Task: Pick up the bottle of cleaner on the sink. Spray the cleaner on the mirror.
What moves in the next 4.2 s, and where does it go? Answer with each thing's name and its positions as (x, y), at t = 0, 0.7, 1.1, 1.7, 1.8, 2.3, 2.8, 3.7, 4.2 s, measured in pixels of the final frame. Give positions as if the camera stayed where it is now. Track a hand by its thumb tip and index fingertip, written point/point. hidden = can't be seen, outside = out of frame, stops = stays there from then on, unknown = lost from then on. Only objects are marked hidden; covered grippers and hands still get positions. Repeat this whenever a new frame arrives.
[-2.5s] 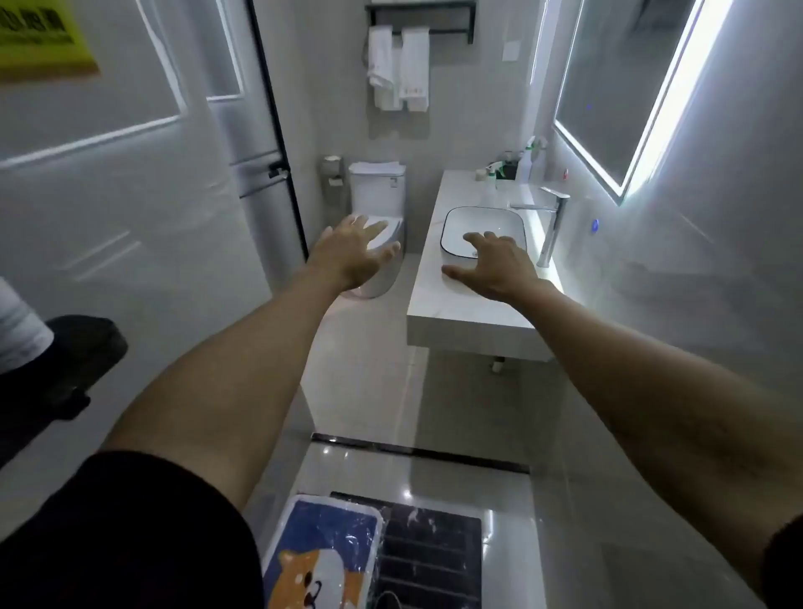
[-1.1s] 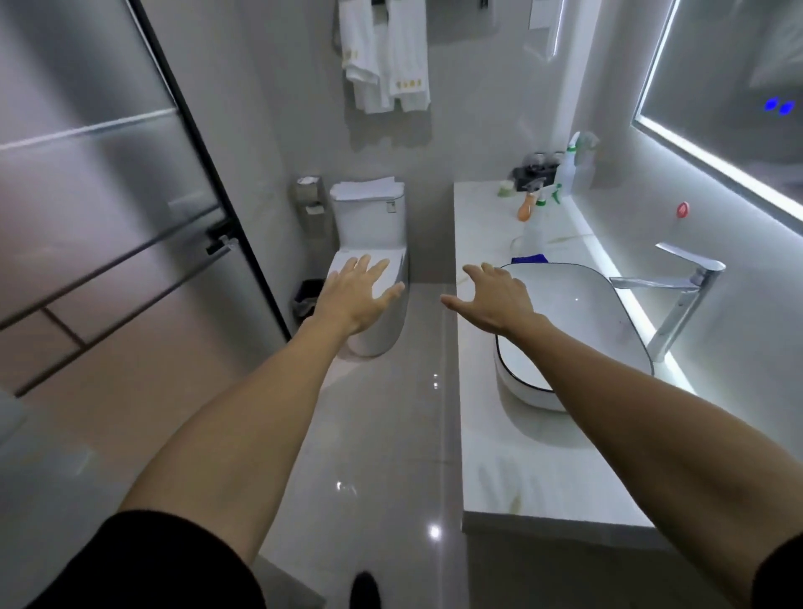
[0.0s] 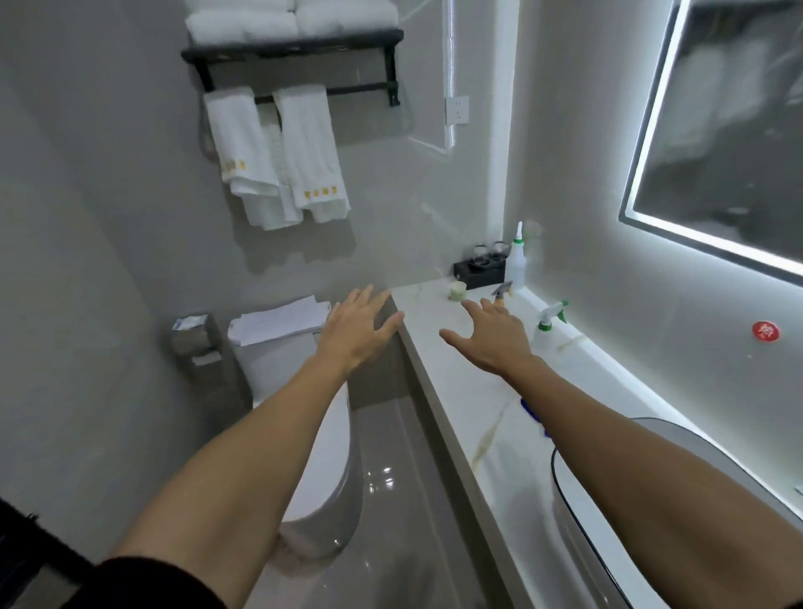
white spray bottle with green trigger nozzle: (543, 339) (543, 339) (543, 339) (543, 339) (543, 339) (543, 339) (543, 339) (558, 305) (589, 201)
left hand: (400, 312)/(386, 286) (414, 249)/(412, 233) (483, 243)/(488, 233) (561, 254)/(566, 249) (563, 256)/(568, 252) (538, 285)/(548, 284) (528, 363)/(536, 346) (555, 324)/(564, 307) (582, 230)/(582, 203)
right hand: (444, 329)/(466, 304) (447, 267)/(470, 250) (507, 259)/(539, 246) (579, 281)/(616, 271) (576, 283)/(613, 273) (546, 293)/(587, 299) (530, 320)/(574, 331) (566, 278)/(584, 281) (599, 166)/(599, 169)

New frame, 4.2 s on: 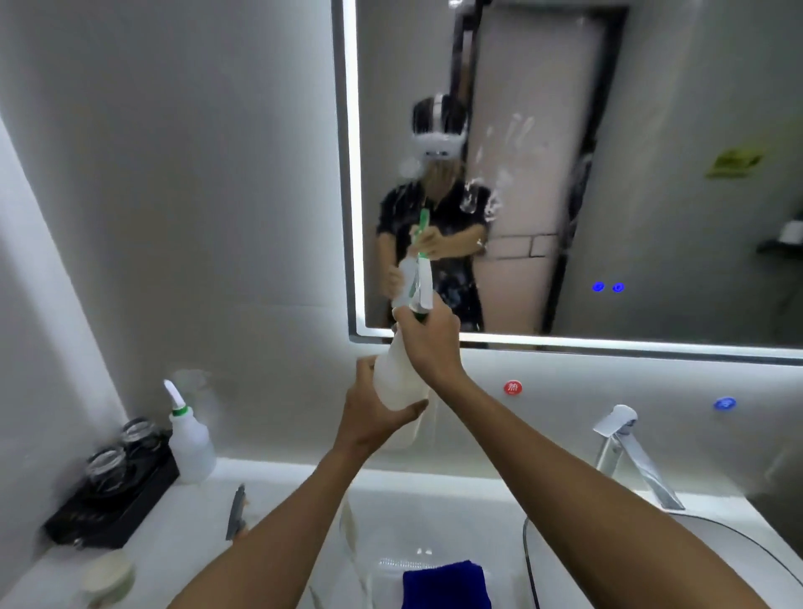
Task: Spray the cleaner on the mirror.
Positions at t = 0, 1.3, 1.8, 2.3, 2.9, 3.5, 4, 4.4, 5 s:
white spray bottle with green trigger nozzle: (404, 358) (430, 318) (487, 314) (515, 330) (603, 341) (639, 339) (734, 344) (761, 348) outside
left hand: (429, 401)/(386, 360) (460, 347)/(408, 314) (512, 350)/(461, 315) (540, 367)/(493, 321) (624, 389)/(567, 341) (654, 387)/(600, 338) (753, 395)/(685, 345) (777, 400)/(713, 350) outside
right hand: (399, 311)/(402, 314) (428, 215)/(426, 240) (484, 221)/(485, 223) (521, 231)/(521, 247) (607, 247)/(611, 254) (656, 239)/(648, 262) (753, 251)/(748, 271) (785, 248)/(769, 272) outside

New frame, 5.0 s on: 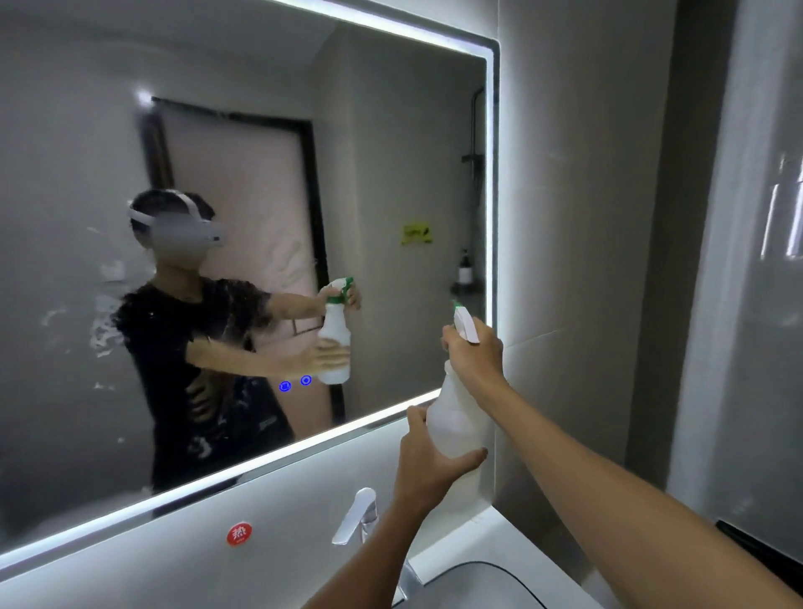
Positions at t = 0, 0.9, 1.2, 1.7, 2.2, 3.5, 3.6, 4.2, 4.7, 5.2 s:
white spray bottle with green trigger nozzle: (457, 414) (474, 413) (473, 426) (476, 471) (475, 519) (330, 572) (314, 575) (245, 608) outside outside
left hand: (491, 453)/(440, 415) (509, 451)/(459, 413) (509, 469)/(455, 428) (513, 521)/(459, 474) (509, 569)/(456, 528) outside/(312, 571) outside/(295, 572) outside/(223, 599) outside outside
right hand: (452, 327)/(452, 341) (470, 327)/(470, 343) (467, 330)/(469, 349) (473, 382)/(477, 402) (474, 418)/(470, 439) (322, 449)/(328, 478) (303, 452)/(313, 482) (230, 463)/(228, 502) (162, 490)/(159, 523) (73, 526)/(68, 554)

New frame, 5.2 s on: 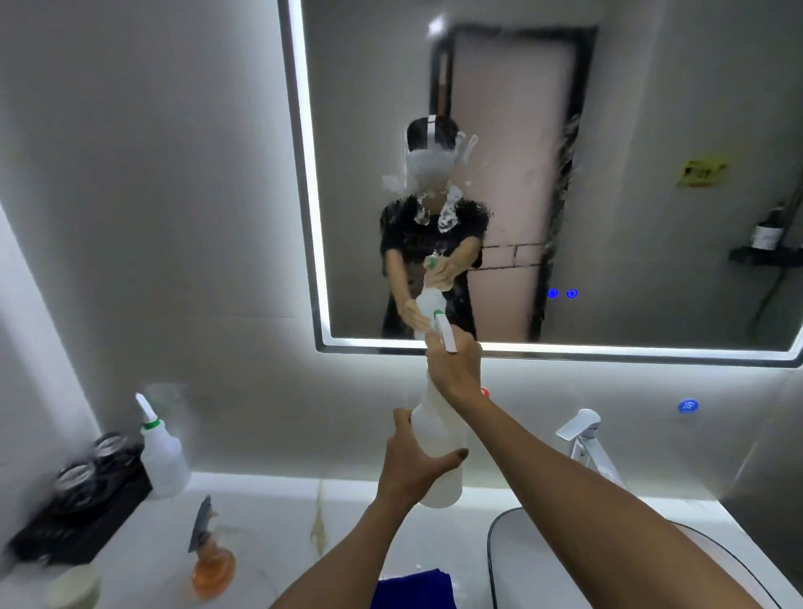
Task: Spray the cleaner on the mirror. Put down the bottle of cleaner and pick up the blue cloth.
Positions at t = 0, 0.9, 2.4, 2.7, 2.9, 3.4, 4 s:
white spray bottle with green trigger nozzle: (438, 419) (377, 425) hidden (299, 568) (306, 574) stops
blue cloth: (415, 593) (415, 593) (415, 593) (415, 593) (415, 593) outside outside
left hand: (468, 451)/(422, 415) (409, 451)/(363, 418) unknown
right hand: (433, 329)/(429, 344) (367, 336)/(362, 351) unknown

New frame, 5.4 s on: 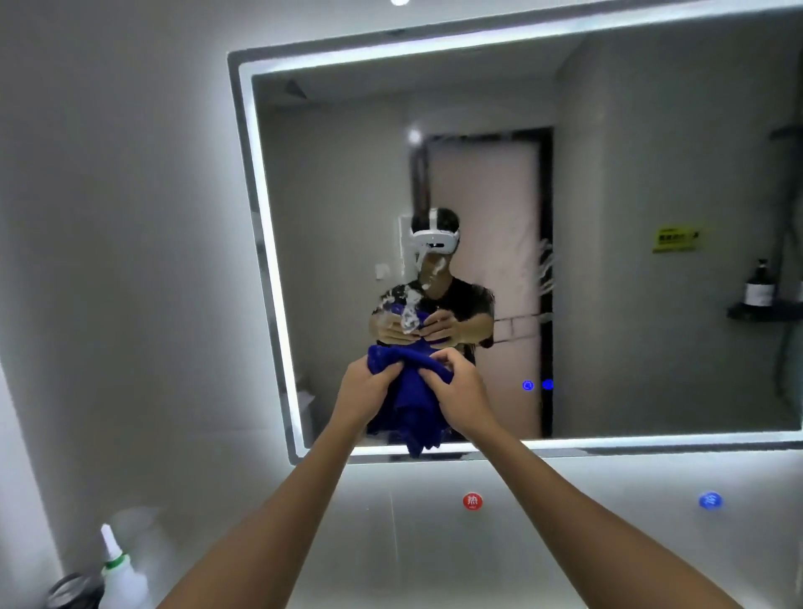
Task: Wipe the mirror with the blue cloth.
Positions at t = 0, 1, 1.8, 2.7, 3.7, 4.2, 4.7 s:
blue cloth: (409, 396) (365, 265) (428, 291) (359, 224) (385, 369) (343, 295) (326, 420)
left hand: (399, 361)/(402, 358) (408, 272)/(386, 257) (473, 322)/(464, 280) (397, 250)/(390, 205) (414, 401)/(417, 362) (378, 311)/(369, 275) (357, 440)/(344, 405)
right hand: (422, 365)/(425, 361) (446, 279)/(450, 269) (483, 295)/(484, 270) (497, 294)/(496, 270) (446, 346)/(443, 322) (416, 325)/(417, 300) (421, 392)/(417, 370)

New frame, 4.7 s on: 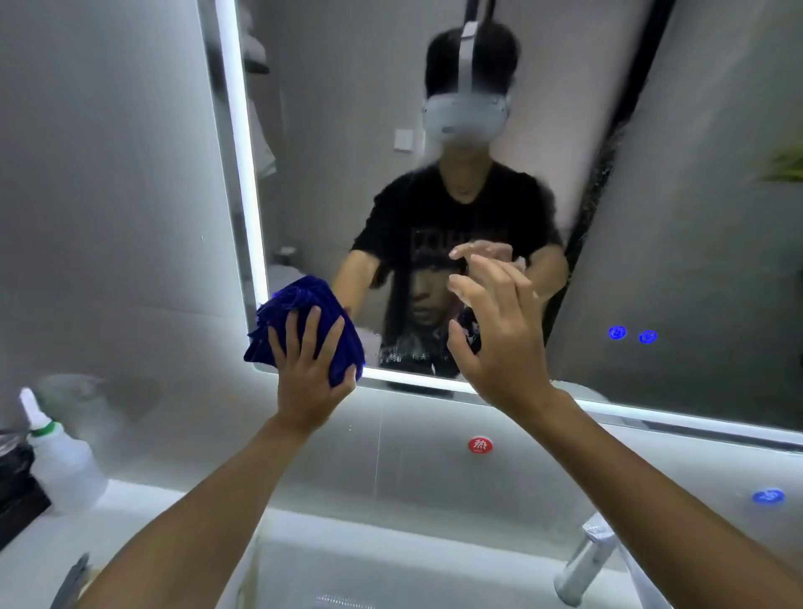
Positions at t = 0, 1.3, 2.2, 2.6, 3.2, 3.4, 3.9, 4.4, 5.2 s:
blue cloth: (305, 329) (314, 329) (412, 27) (411, 25) (791, 73) outside outside (524, 164) (543, 184)
left hand: (348, 355)/(335, 309) (355, 352)/(341, 307) (487, 83)/outside (495, 78)/outside outside outside outside (562, 186)/(566, 111) (507, 165)/(516, 144)
right hand: (458, 315)/(459, 280) (469, 326)/(469, 289) (586, 150)/(623, 84) (673, 208)/(713, 143) outside outside outside (638, 201)/(649, 141) (535, 223)/(522, 184)

